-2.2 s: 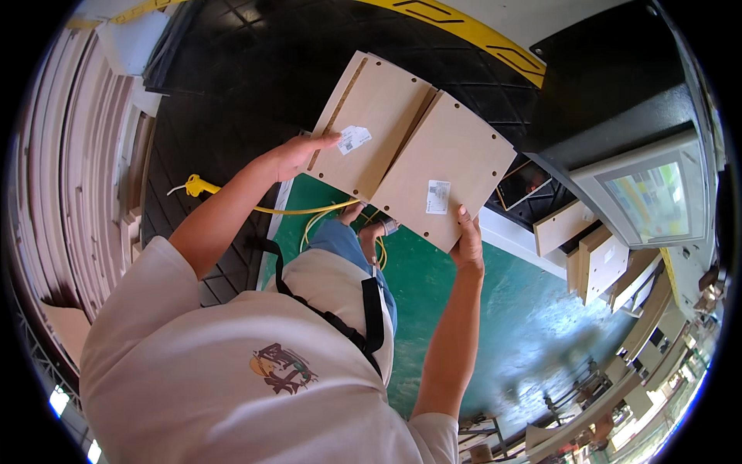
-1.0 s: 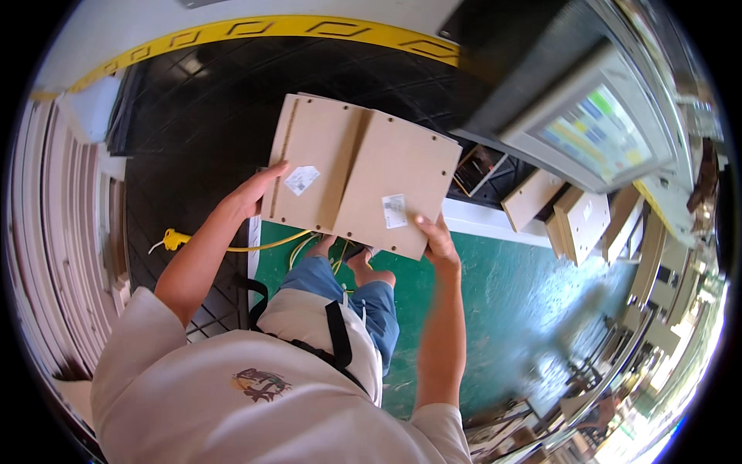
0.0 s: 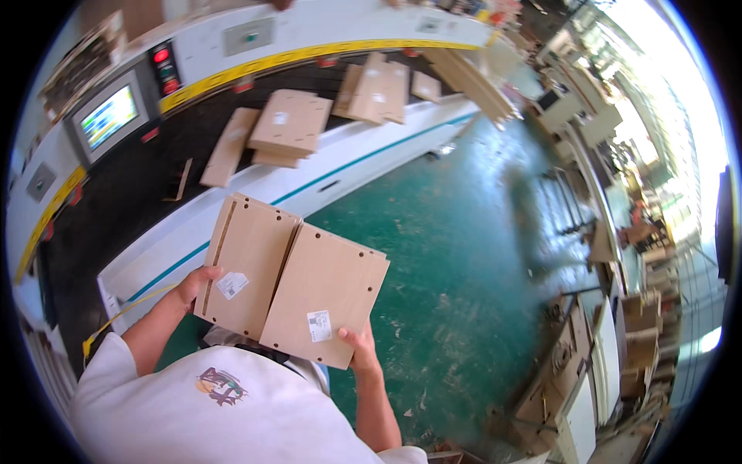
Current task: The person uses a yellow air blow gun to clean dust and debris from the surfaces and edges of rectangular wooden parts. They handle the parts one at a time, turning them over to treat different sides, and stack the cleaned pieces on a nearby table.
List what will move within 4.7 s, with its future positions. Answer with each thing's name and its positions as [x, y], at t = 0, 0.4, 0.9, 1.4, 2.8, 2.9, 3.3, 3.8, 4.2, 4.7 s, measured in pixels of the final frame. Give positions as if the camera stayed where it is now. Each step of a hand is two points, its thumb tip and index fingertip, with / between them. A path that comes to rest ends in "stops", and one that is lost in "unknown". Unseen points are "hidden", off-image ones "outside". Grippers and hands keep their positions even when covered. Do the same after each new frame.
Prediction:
stack of short grooved wooden panels: [247, 264] [377, 252] [470, 193] [527, 178] [536, 90] [533, 87] [525, 73] [511, 58] [496, 47] [493, 35]
stack of wide drilled wooden panels: [325, 296] [427, 306] [494, 271] [544, 259] [558, 130] [556, 126] [550, 98] [537, 70] [523, 48] [500, 33]
left hand: [219, 270]/[241, 267] [357, 244]/[366, 254] [459, 183]/[461, 198] [521, 169]/[520, 183] [538, 91]/[528, 93] [535, 87]/[526, 89] [526, 73]/[520, 75] [514, 58]/[510, 61] [500, 47]/[497, 49] [502, 36]/[496, 36]
right hand: [342, 332]/[350, 299] [439, 341]/[439, 318] [507, 286]/[497, 281] [556, 264]/[546, 266] [567, 136]/[562, 140] [563, 132]/[561, 136] [559, 102]/[553, 104] [545, 74]/[541, 74] [531, 49]/[526, 51] [509, 32]/[505, 34]

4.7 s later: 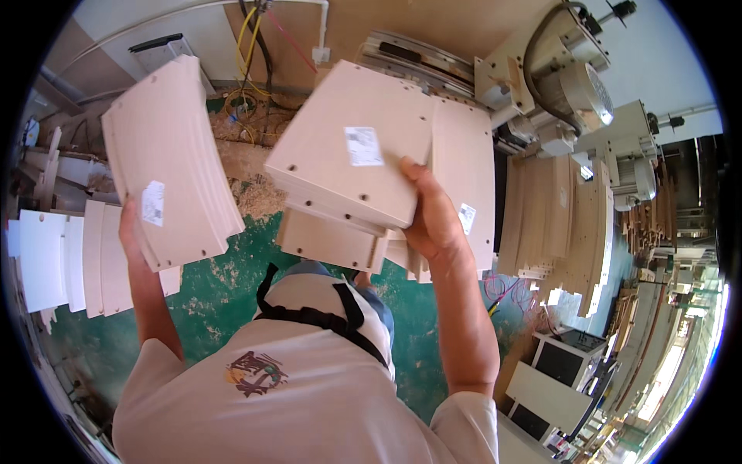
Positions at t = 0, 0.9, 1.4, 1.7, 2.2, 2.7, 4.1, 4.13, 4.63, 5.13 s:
stack of short grooved wooden panels: [166, 162] [488, 200] [470, 178] [473, 182] hidden hidden hidden hidden hidden hidden
left hand: [128, 201]/[151, 180] [473, 183]/[463, 188] [462, 172]/[433, 168] [457, 211]/[423, 184] [237, 359]/[242, 340] [148, 391]/[149, 372] [118, 407]/[121, 405] [124, 408]/[127, 407] [113, 391]/[114, 392] [55, 348]/[57, 348]
right hand: [411, 162]/[389, 162] [517, 211]/[504, 189] [507, 194]/[493, 175] [527, 206]/[519, 189] [264, 356]/[257, 352] [147, 397]/[139, 397] unknown

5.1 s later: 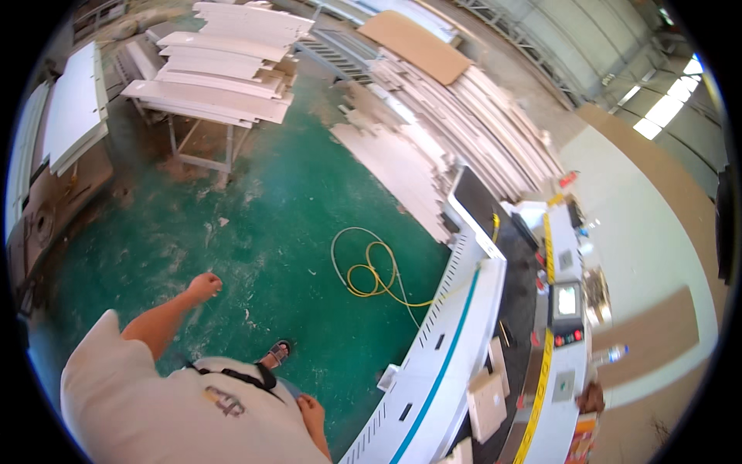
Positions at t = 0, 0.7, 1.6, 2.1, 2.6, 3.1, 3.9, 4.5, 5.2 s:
yellow air blow gun: [496, 223] [496, 223] hidden hidden [366, 62] [311, 25] [291, 24] [289, 15] [288, 13]
left hand: [217, 284]/[216, 287] [306, 214]/[302, 217] [345, 206]/[344, 214] [331, 114]/[328, 118] [307, 91]/[307, 95] [237, 32]/[236, 35] [216, 17]/[219, 21] [215, 9]/[215, 15] [217, 15]/[218, 21]
right hand: [302, 395]/[302, 389] [428, 267]/[423, 266] [419, 156]/[416, 157] [412, 123]/[409, 125] [365, 68]/[362, 67] [311, 22]/[299, 27] [281, 27]/[278, 32] [278, 22]/[276, 26] [277, 22]/[274, 27]

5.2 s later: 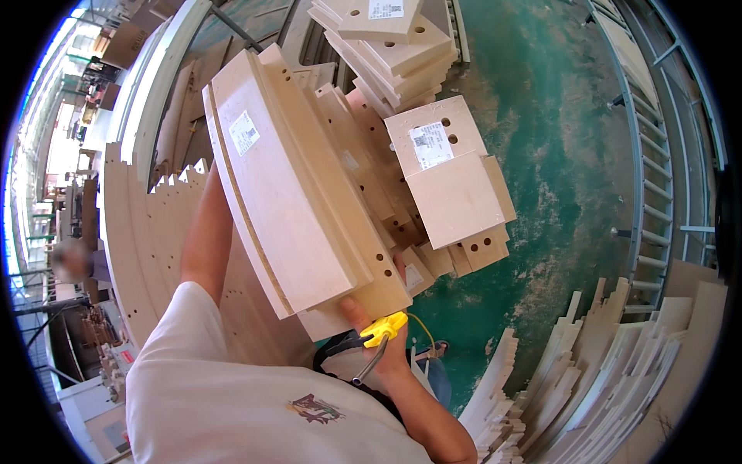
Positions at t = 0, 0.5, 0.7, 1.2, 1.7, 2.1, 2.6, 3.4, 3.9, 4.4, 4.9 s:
yellow air blow gun: [385, 329] [400, 333] [400, 333] [472, 415] outside outside outside outside outside outside outside
stack of long grooved wooden boards: [290, 191] [287, 188] [286, 191] [300, 305] outside outside outside outside outside outside outside
left hand: [225, 95]/[263, 87] [214, 100]/[250, 91] [207, 105]/[244, 94] [176, 148]/[217, 120] [436, 422]/[511, 380] [569, 450]/[576, 437] outside outside outside outside outside
right hand: [345, 301]/[381, 260] [351, 320]/[395, 248] [345, 332]/[379, 260] [415, 415]/[432, 343] outside outside outside outside outside outside outside

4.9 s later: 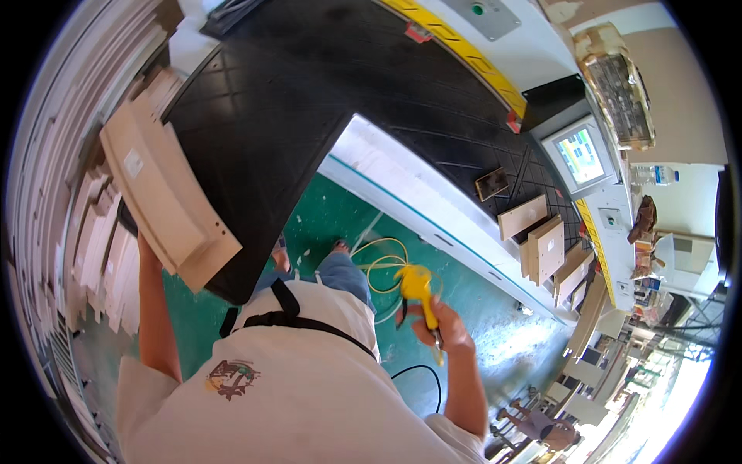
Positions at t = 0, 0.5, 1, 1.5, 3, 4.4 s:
yellow air blow gun: [417, 288] [458, 230] [396, 246] [285, 296] [289, 100] [272, 82]
stack of long grooved wooden boards: [160, 191] [162, 189] [164, 186] [166, 182] [165, 184] [190, 167]
right hand: [429, 300]/[401, 308] [469, 251]/[450, 266] [423, 252]/[407, 256] [327, 311]/[318, 283] [298, 114]/[307, 101] [389, 4]/outside

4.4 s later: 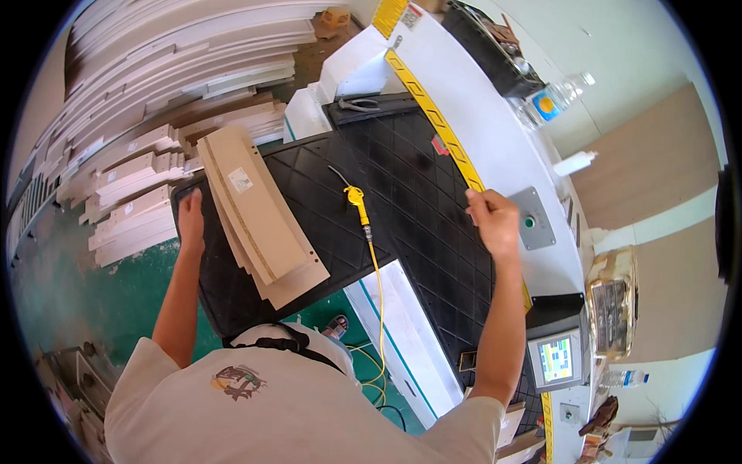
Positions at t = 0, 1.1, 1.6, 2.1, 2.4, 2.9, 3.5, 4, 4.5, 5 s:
stack of long grooved wooden boards: [257, 215] [257, 222] [266, 221] [275, 235] [275, 229] [285, 236] [290, 237] [289, 238] [278, 233] [251, 214]
metal end-cutting pliers: [359, 106] [352, 124] [322, 304] [318, 327] [311, 322] [289, 308] [280, 307] [285, 306] [309, 303] [311, 308]
left hand: [201, 191]/[203, 193] [256, 161]/[248, 142] [241, 130]/[230, 131] [259, 148]/[243, 141] [251, 131]/[235, 136] [253, 138]/[241, 144] [257, 137]/[244, 145] [255, 139]/[243, 143] [254, 135]/[241, 131] [239, 121]/[228, 120]
right hand: [471, 203]/[473, 192] [360, 135]/[361, 132] [337, 340]/[336, 333] [319, 343]/[319, 339] [325, 341]/[331, 324] [314, 333]/[321, 320] [318, 336]/[327, 337] [316, 332]/[326, 324] [311, 302]/[306, 300] [298, 313]/[292, 303]

